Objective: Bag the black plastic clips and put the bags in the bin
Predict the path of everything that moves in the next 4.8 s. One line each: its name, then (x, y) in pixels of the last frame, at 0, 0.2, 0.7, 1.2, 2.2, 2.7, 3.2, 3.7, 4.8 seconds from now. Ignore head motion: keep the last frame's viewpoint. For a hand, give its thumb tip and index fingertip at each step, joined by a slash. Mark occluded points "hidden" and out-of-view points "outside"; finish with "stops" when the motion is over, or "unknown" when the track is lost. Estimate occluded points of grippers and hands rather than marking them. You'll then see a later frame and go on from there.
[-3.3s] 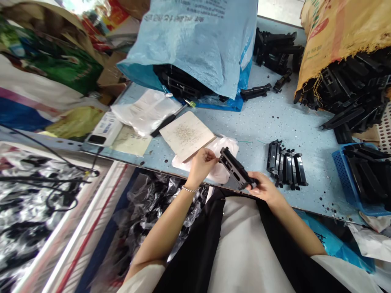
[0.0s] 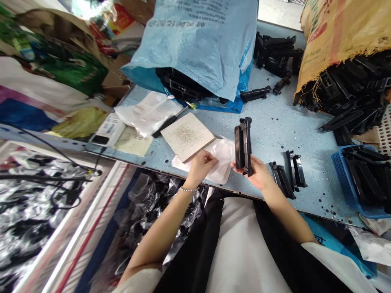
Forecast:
black plastic clip pair: (244, 146) (234, 144) (227, 146) (241, 158) (231, 163) hidden hidden hidden hidden
black plastic clip pair: (282, 180) (282, 180) (282, 180) (282, 180) (282, 180) (273, 179) (261, 166) (245, 171) hidden
small clear plastic bag: (220, 156) (217, 159) (216, 161) (217, 159) (229, 160) hidden hidden hidden hidden
left hand: (218, 160)/(212, 160) (218, 160)/(211, 158) (214, 159)/(208, 155) (208, 160)/(214, 158) (235, 196)/(245, 183) (188, 180)/(189, 180) (219, 159)/(215, 163) (213, 157)/(212, 159) (182, 187)/(184, 179)
right hand: (244, 156)/(239, 160) (236, 153)/(232, 156) (229, 153)/(227, 157) (240, 167)/(235, 171) (235, 183)/(232, 181) (279, 184)/(282, 181) (262, 173)/(260, 176) (244, 179)/(244, 180) (285, 171)/(284, 165)

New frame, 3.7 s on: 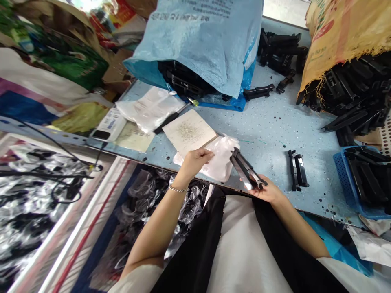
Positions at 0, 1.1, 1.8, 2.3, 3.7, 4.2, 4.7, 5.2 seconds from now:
black plastic clip pair: (298, 170) (297, 168) (260, 165) (244, 168) (242, 164) hidden hidden hidden
small clear plastic bag: hidden (219, 157) (223, 158) (222, 157) (240, 161) (167, 209) hidden hidden
left hand: (215, 155)/(214, 157) (183, 185)/(186, 177) (221, 157)/(220, 160) (211, 157)/(218, 155) (244, 193)/(261, 179) (180, 182)/(179, 182) (205, 191)/(204, 191) (267, 97)/(267, 87)
right hand: (245, 178)/(245, 179) (287, 171)/(286, 165) (259, 176)/(257, 180) (244, 177)/(238, 178) (248, 174)/(248, 176) (250, 177)/(246, 175) (265, 171)/(262, 170) (271, 159)/(267, 160)

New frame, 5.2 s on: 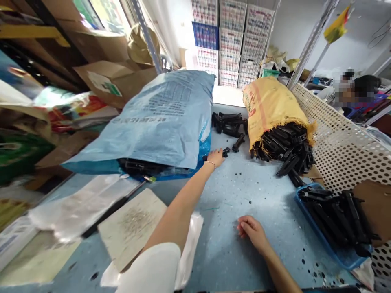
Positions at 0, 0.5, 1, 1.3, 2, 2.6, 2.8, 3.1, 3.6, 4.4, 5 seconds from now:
black plastic clip pair: (220, 154) (249, 200) (243, 225) (233, 214) (252, 246) stops
black plastic clip pair: hidden hidden hidden hidden (282, 172) (247, 214) (237, 214) (232, 213) (239, 240) stops
black plastic clip pair: hidden hidden hidden hidden hidden hidden hidden hidden (287, 158) (243, 224) (223, 208)
left hand: (225, 158)/(223, 150) (250, 212)/(247, 183) (242, 223)/(238, 194) (233, 204)/(227, 189) (238, 215)/(236, 204) (249, 202)/(245, 207) (240, 193)/(238, 200) (231, 201)/(222, 192) (226, 212)/(222, 200) (250, 206)/(250, 215) (231, 211)/(226, 200)
right hand: (239, 222)/(238, 223) (251, 193)/(248, 181) (249, 201)/(249, 203) (228, 248)/(235, 236) (276, 176)/(276, 171) (247, 200)/(248, 201) (241, 211)/(241, 213) (240, 204)/(244, 205) (280, 156)/(278, 160) (245, 196)/(247, 195) (233, 235)/(233, 242)

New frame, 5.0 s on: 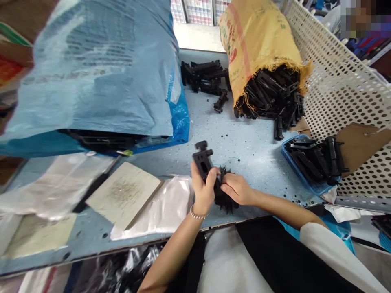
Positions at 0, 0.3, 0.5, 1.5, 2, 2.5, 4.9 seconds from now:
black plastic clip pair: (206, 167) (197, 178) (210, 189) (219, 186) (225, 185) stops
black plastic clip pair: (279, 127) (279, 127) (281, 122) (216, 176) (188, 177) (212, 187) (224, 179)
left hand: (215, 168)/(211, 159) (197, 174)/(192, 165) (204, 179)/(205, 173) (217, 161)/(217, 156) (194, 170)/(189, 161) (208, 178)/(204, 167) (198, 194)/(193, 185)
right hand: (220, 187)/(223, 192) (236, 147)/(233, 147) (276, 126)/(279, 120) (226, 166)/(229, 166) (233, 153)/(231, 153) (262, 118)/(264, 115) (215, 214)/(213, 199)

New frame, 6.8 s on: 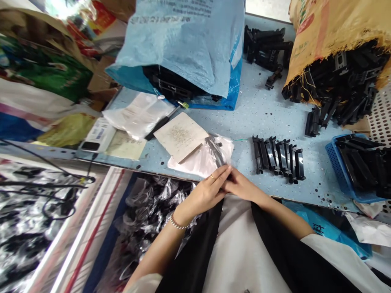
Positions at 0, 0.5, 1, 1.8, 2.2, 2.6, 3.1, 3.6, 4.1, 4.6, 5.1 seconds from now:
black plastic clip pair: (272, 155) (272, 155) (272, 155) (272, 155) (272, 155) (272, 155) (272, 155) (272, 155) (272, 155) (250, 159) (231, 169)
black plastic clip pair: (260, 155) (260, 155) (258, 154) (226, 138) (231, 136) (235, 146) (230, 158) (230, 162) (183, 210) hidden hidden
small clear plastic bag: hidden (212, 158) (212, 158) (213, 161) (214, 159) (214, 158) (220, 152) (221, 149) (186, 206) hidden hidden
right hand: (219, 181)/(217, 174) (264, 160)/(268, 156) (262, 163)/(265, 151) (227, 153)/(225, 152) (234, 153)/(231, 152) (238, 160)/(234, 162) (234, 167)/(227, 169) (233, 169)/(226, 173) (257, 158)/(256, 150) (256, 168)/(249, 165) (239, 179)/(238, 179)

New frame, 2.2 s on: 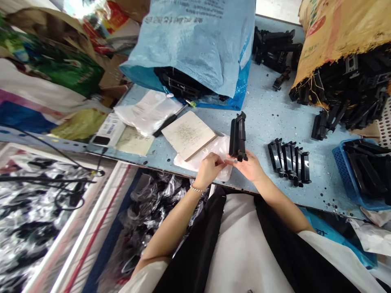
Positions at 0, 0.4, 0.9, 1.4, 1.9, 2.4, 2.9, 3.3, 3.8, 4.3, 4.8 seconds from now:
black plastic clip pair: (291, 160) (291, 160) (291, 160) (291, 160) (291, 160) (291, 160) (291, 160) (291, 160) (291, 160) (290, 156) (264, 162)
black plastic clip pair: (277, 157) (277, 157) (277, 157) (277, 157) (277, 157) (256, 161) (237, 169) (233, 171) (226, 165) hidden hidden
black plastic clip pair: (238, 137) (241, 146) (235, 158) (236, 163) (189, 207) hidden hidden hidden hidden hidden hidden
small clear plastic bag: (219, 159) (219, 158) (226, 152) (227, 149) (190, 203) hidden hidden hidden hidden hidden hidden
left hand: (225, 163)/(220, 167) (206, 161)/(214, 162) (215, 172)/(226, 162) (222, 174)/(230, 158) (184, 211)/(198, 196) (224, 159)/(224, 163) (216, 158)/(218, 157) (211, 158)/(220, 148) (236, 195)/(244, 182) (207, 187)/(208, 188) (223, 160)/(221, 163)
right hand: (240, 154)/(238, 153) (244, 160)/(239, 162) (239, 167)/(231, 169) (238, 170)/(231, 173) (263, 159)/(262, 151) (260, 169)/(254, 167) (244, 179)/(242, 179) (237, 177)/(234, 179) (231, 183)/(227, 176) (286, 153)/(289, 145) (270, 167)/(274, 162)

